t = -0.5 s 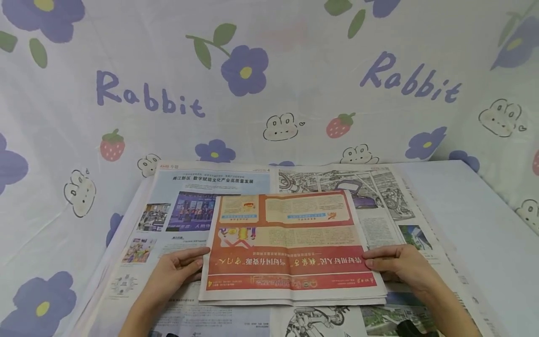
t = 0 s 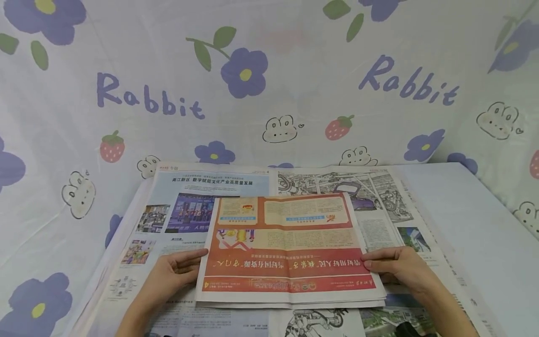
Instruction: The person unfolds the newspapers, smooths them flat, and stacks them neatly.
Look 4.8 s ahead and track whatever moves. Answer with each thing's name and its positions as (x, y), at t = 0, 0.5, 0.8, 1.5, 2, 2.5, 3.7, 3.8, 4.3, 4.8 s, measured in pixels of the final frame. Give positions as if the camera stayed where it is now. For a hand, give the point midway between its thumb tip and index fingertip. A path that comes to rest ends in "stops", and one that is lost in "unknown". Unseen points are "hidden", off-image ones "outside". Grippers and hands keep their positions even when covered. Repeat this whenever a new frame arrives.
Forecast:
newspaper with orange back page and red masthead: (288, 249) (289, 250) (287, 251) (286, 252) (285, 253) (284, 255) (287, 239) (287, 236) (289, 233) (290, 230)
left hand: (218, 251) (223, 264) (224, 262) (220, 259) (220, 258) (218, 256) (214, 199) (218, 198) (228, 197) (232, 205)
right hand: (356, 251) (357, 251) (359, 248) (362, 244) (358, 248) (359, 248) (375, 170) (369, 164) (359, 193) (353, 201)

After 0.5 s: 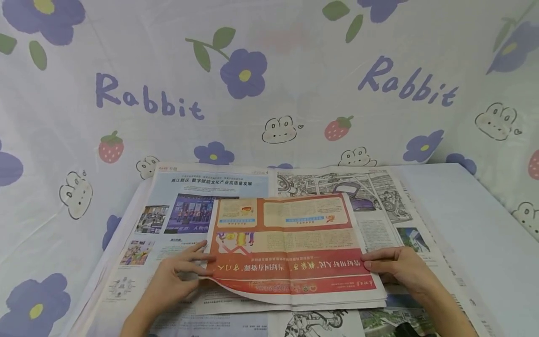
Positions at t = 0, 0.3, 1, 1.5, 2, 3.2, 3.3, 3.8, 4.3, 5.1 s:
newspaper with orange back page and red masthead: (288, 251) (287, 251) (285, 253) (285, 254) (283, 256) (286, 239) (287, 237) (289, 233) (289, 230) (291, 240)
left hand: (222, 264) (223, 263) (220, 260) (220, 259) (218, 257) (213, 200) (217, 198) (227, 198) (231, 206) (231, 216)
right hand: (356, 251) (358, 249) (362, 244) (357, 249) (359, 249) (374, 170) (368, 165) (358, 194) (353, 201) (351, 216)

